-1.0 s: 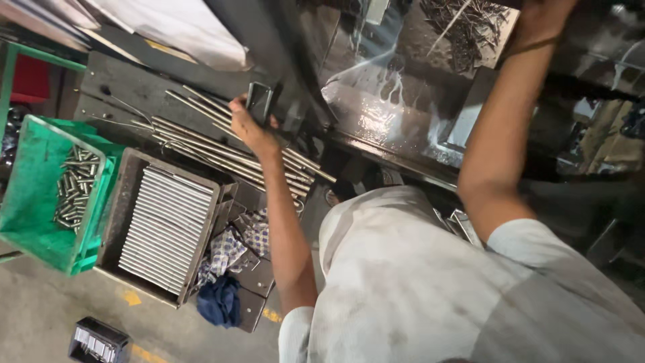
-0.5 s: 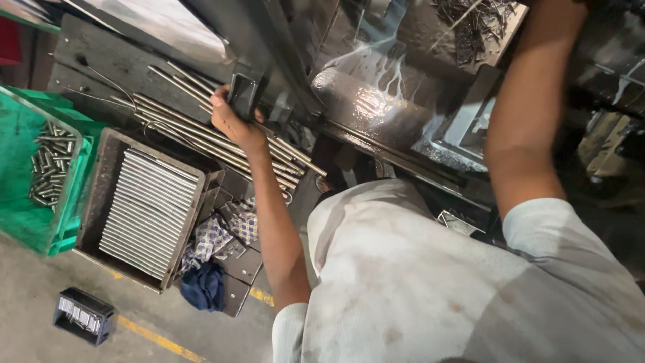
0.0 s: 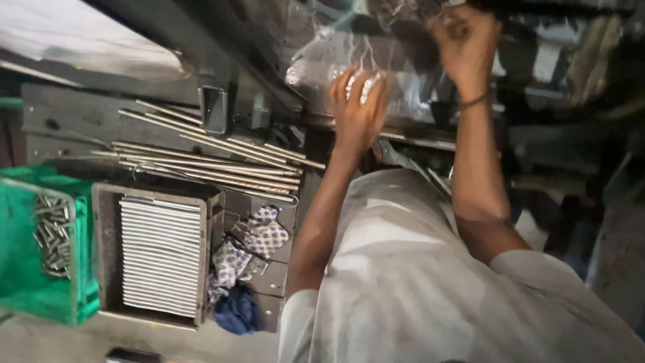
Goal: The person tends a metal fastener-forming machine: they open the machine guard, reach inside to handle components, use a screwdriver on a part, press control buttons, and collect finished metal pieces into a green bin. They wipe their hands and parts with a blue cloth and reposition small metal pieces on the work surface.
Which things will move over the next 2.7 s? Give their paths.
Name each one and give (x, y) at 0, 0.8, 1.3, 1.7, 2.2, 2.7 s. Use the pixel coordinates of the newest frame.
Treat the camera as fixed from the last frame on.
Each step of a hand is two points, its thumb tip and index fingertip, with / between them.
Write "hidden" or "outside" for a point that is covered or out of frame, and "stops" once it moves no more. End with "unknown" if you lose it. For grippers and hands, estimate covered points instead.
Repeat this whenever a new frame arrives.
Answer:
small hollow metal piece: hidden (385, 138) (306, 124) (242, 112) (265, 106) (260, 120)
black rag: hidden (555, 239) (529, 217) (524, 209) (511, 206) (515, 206)
left hand: (382, 96)/(381, 78) (392, 145)/(384, 140) (280, 160)/(278, 167) (248, 116)/(239, 118) (265, 107)/(255, 95) (260, 111)/(253, 106)
right hand: (432, 24)/(441, 22) outside (520, 211)/(538, 206) (508, 188)/(516, 194) (526, 197)/(545, 190) (412, 205)/(408, 202)

